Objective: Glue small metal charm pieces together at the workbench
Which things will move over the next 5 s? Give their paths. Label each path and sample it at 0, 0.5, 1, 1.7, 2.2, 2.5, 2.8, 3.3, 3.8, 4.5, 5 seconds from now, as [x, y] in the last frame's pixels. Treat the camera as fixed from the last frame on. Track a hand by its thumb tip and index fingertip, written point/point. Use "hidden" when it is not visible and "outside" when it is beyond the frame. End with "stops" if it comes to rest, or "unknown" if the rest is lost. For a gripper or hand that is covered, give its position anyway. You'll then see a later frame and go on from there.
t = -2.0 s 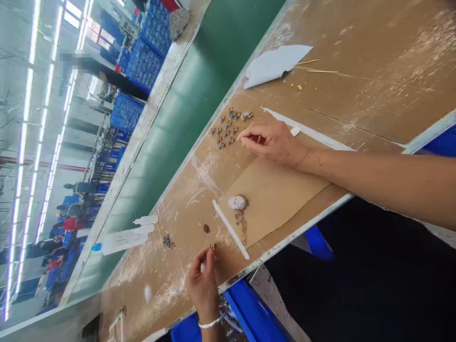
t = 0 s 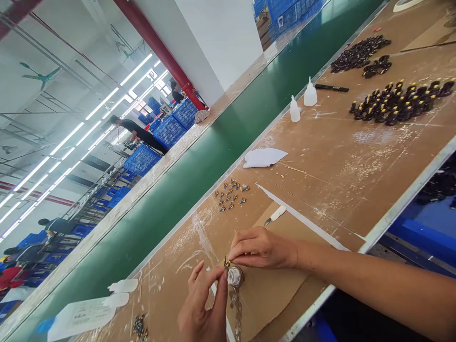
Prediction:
small blue and gold metal charm: [227, 264] [209, 224] [208, 211] [216, 206] stops
left hand: [223, 279]/[223, 272] [208, 228]/[206, 230] [205, 205]/[205, 208] [194, 331]/[198, 325] outside/[205, 341] outside outside outside outside outside outside
right hand: [236, 262]/[232, 263] [236, 230]/[232, 231] [238, 228]/[234, 231] [239, 230]/[238, 231] stops

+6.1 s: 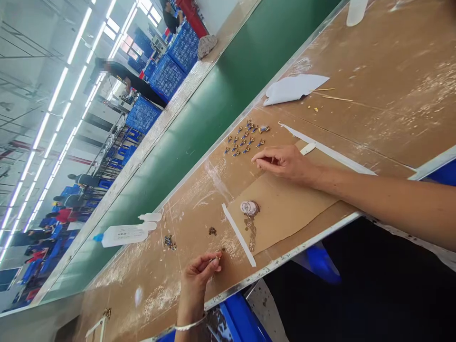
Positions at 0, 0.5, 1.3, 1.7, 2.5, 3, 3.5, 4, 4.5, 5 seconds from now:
small blue and gold metal charm: [218, 257] [220, 258] [222, 230] [225, 211] [220, 212] [238, 205] [242, 204] [238, 206] [221, 250] [222, 250]
left hand: [219, 261]/[219, 257] [221, 261]/[220, 256] [223, 233]/[218, 230] [225, 215]/[219, 213] [219, 216]/[213, 213] [239, 212]/[236, 209] [242, 208]/[241, 206] [239, 211]/[236, 210] [220, 256]/[215, 255] [222, 256]/[218, 254]

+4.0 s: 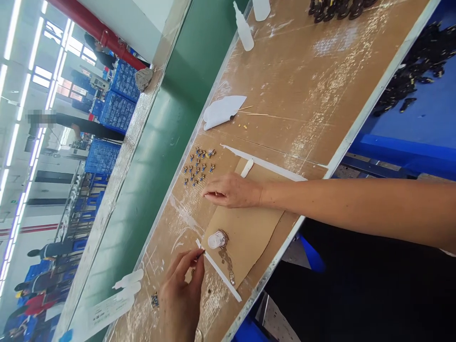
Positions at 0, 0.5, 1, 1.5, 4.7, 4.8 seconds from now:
small blue and gold metal charm: [203, 251] [208, 296] [209, 296] [209, 295] [193, 296] [178, 247]
left hand: [204, 258]/[203, 255] [207, 307]/[206, 304] [209, 306]/[208, 302] [209, 304]/[207, 299] [187, 306]/[192, 294] [182, 265]/[184, 260]

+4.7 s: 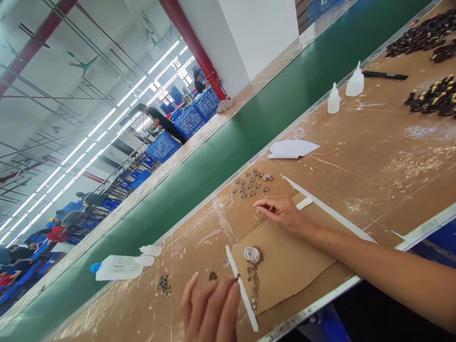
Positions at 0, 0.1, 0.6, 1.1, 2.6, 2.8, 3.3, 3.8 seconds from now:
small blue and gold metal charm: [237, 276] [228, 234] [229, 190] [234, 188] stops
left hand: [230, 281]/[238, 275] [227, 250]/[229, 247] [225, 186]/[225, 188] [206, 224]/[206, 226] [210, 316]/[216, 306] [211, 317]/[217, 305] [211, 317]/[215, 304] [169, 289]/[169, 294]

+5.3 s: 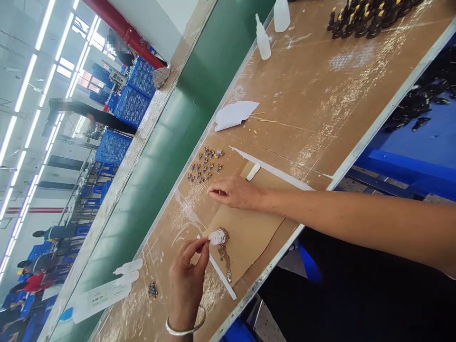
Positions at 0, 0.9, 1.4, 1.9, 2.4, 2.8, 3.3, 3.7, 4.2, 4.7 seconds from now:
small blue and gold metal charm: [209, 239] [188, 277] [197, 291] [200, 290] [200, 289] [194, 289] [198, 225] [201, 220] [196, 213] [213, 182]
left hand: [208, 246]/[210, 244] [188, 284]/[185, 281] [196, 298]/[196, 295] [198, 296]/[197, 295] [199, 292]/[200, 292] [193, 294]/[192, 293] [196, 235]/[193, 231] [198, 229]/[198, 227] [193, 221]/[193, 219] [214, 184]/[212, 185]
right hand: [212, 194]/[211, 199] [213, 195]/[213, 200] [213, 198]/[214, 203] [213, 198]/[214, 202] [213, 198]/[214, 202] [211, 199]/[211, 203] [206, 222]/[204, 222] [206, 220]/[205, 221] [207, 209]/[204, 212] [216, 164]/[209, 166]

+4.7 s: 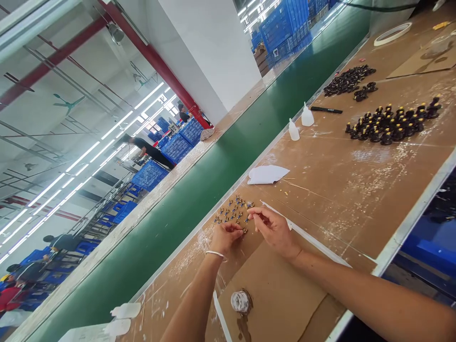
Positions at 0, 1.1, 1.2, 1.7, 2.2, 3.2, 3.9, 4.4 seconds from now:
left hand: [245, 232]/[242, 233] outside outside outside outside outside outside outside
right hand: [255, 215]/[248, 215] [252, 230]/[247, 227] stops

